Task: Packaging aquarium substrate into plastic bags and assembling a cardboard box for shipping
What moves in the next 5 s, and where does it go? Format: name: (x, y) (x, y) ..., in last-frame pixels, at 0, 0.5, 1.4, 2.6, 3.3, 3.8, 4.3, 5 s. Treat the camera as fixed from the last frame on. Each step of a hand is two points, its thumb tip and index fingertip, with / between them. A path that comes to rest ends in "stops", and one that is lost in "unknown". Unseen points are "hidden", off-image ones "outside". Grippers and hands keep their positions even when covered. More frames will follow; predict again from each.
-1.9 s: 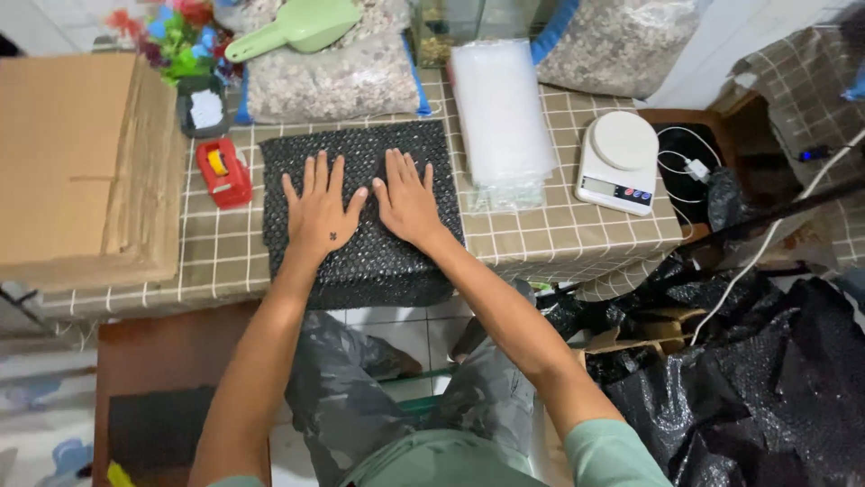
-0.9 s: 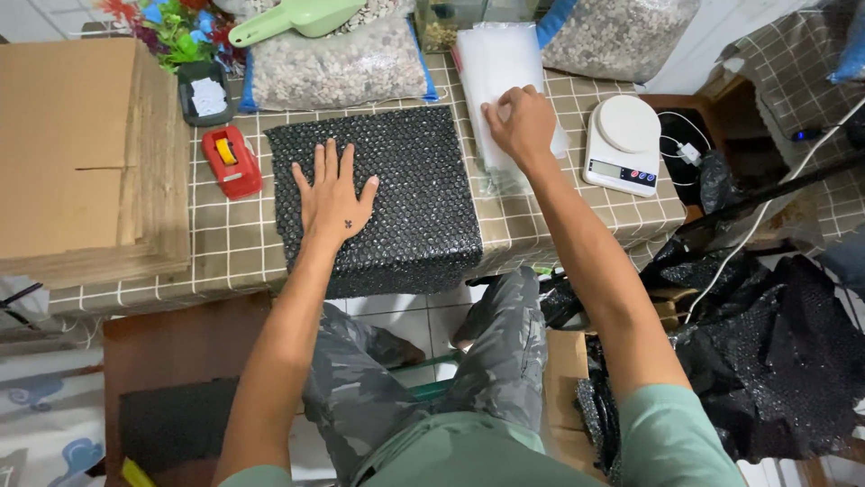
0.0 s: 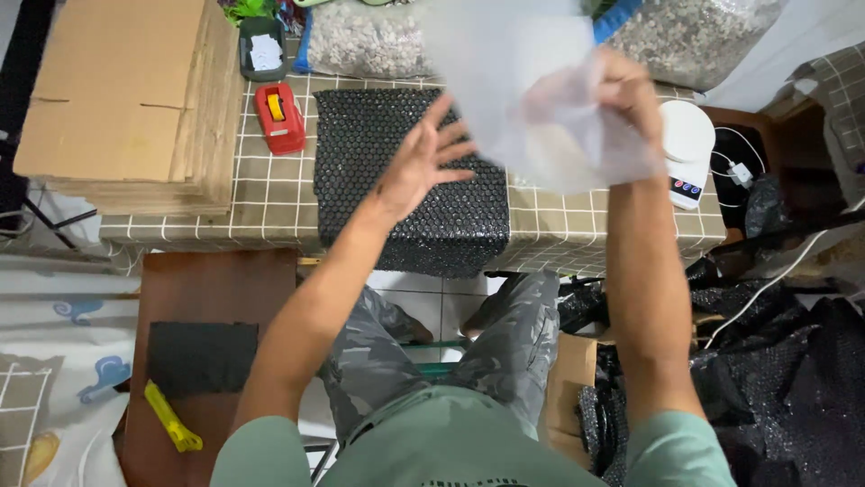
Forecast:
clear plastic bag: (534, 88) (421, 140) (459, 177) (476, 150) (482, 126) (483, 134) (483, 142) (487, 103)
left hand: (430, 131)/(450, 94) (398, 107)/(403, 114) (422, 142)/(397, 113) (371, 4)/outside unknown
right hand: (609, 82)/(580, 104) (472, 203)/(462, 180) (469, 155)/(485, 173) (512, 148)/(513, 151) (530, 144)/(530, 146) (530, 159)/(529, 159) (523, 169)/(522, 167) (547, 83)/(545, 86)

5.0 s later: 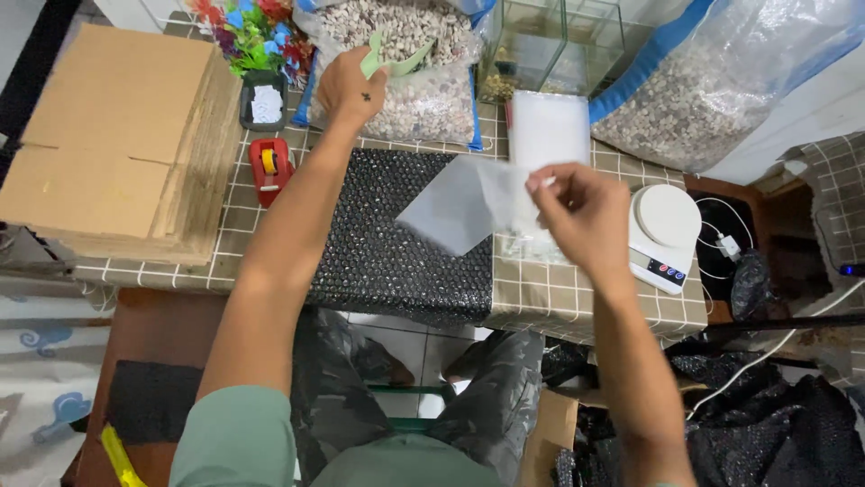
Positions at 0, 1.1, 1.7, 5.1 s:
clear plastic bag: (469, 203) (462, 136) (453, 134) hidden
light green plastic scoop: (392, 57) (368, 48) (351, 43) (457, 134)
left hand: (387, 68)/(369, 47) (358, 66)/(336, 38) (336, 67)/(320, 39) (449, 191)/(416, 178)
right hand: (531, 182)/(530, 183) (506, 130)/(491, 118) (471, 132)/(471, 110) unknown

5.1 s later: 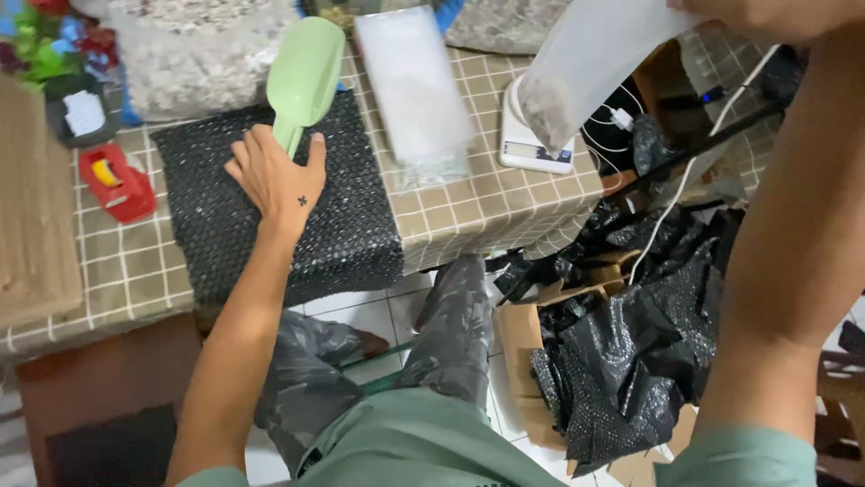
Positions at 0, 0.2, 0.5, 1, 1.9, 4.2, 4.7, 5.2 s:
clear plastic bag: hidden (642, 65) (704, 111) (707, 118) (638, 129) (603, 76) (576, 57) (576, 76)
light green plastic scoop: (303, 81) (297, 94) (285, 128) (288, 134) stops
left hand: (319, 144)/(276, 140) (294, 147)/(260, 145) (294, 178)/(238, 148) (545, 165)/(557, 135) (522, 127)/(530, 136) (592, 31)/(541, 52) unknown

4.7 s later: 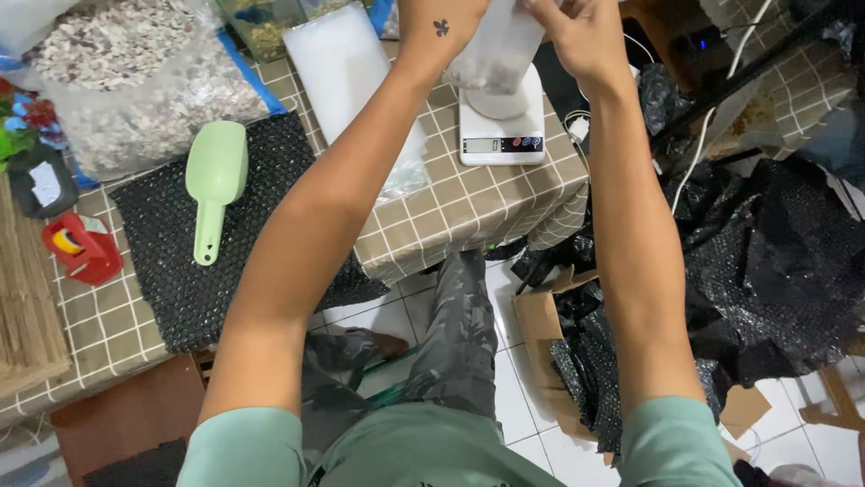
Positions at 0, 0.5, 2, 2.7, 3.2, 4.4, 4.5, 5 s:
clear plastic bag: (500, 41) (515, 58) (524, 25) outside (530, 6) outside outside (533, 2)
light green plastic scoop: (215, 177) (215, 177) (215, 177) (215, 177) (231, 175) (132, 74) (124, 66) (92, 66)
right hand: outside (528, 28)/(523, 38) outside outside outside outside outside outside

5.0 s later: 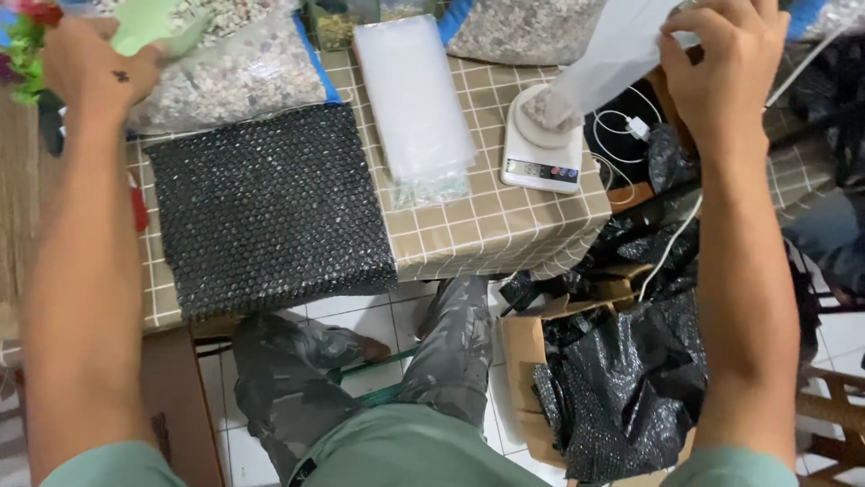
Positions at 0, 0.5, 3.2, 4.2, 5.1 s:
clear plastic bag: (604, 57) (600, 67) (605, 73) (601, 69) (303, 114)
light green plastic scoop: (158, 24) (164, 6) (289, 13) (167, 18) (128, 43)
left hand: (166, 44)/(118, 37) (165, 38)/(125, 12) (307, 13)/(281, 14) (170, 60)/(132, 29) (336, 201)/(332, 174)
right hand: (667, 27)/(668, 32) (641, 57)/(647, 52) (692, 27)/(697, 34) (658, 18)/(661, 67) outside

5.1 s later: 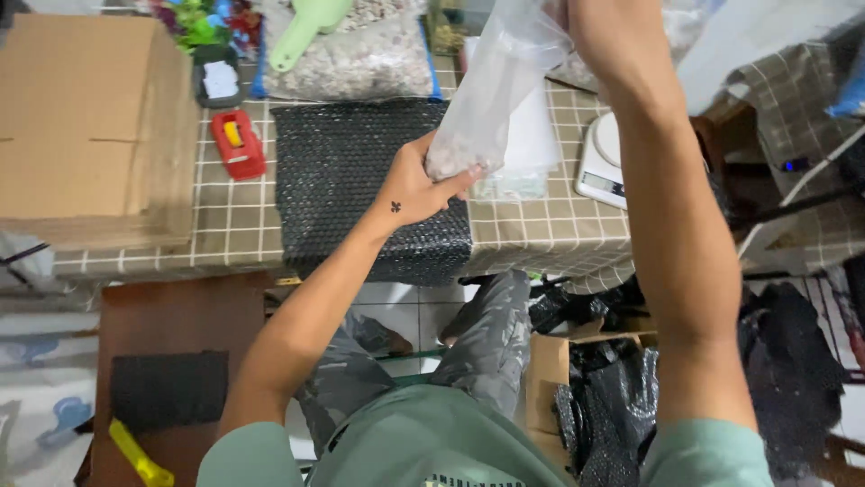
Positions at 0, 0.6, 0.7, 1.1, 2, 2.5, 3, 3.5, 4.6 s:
clear plastic bag: (493, 88) (359, 39) (351, 25) (325, 11) (342, 13) (415, 102) (387, 165) (394, 173) (389, 160)
left hand: (478, 170)/(476, 148) (374, 59)/(376, 68) (357, 26)/(364, 42) outside outside/(331, 2) (420, 173)/(407, 145) (397, 108)/(370, 90) (376, 132)/(380, 105) (347, 89)/(368, 74)
right hand: outside (426, 114)/(393, 129) (418, 135)/(396, 146) (404, 153)/(395, 165) (415, 135)/(393, 152) (413, 80)/(427, 116) (392, 146)/(407, 160) (409, 138)/(414, 117) (446, 124)/(467, 145)

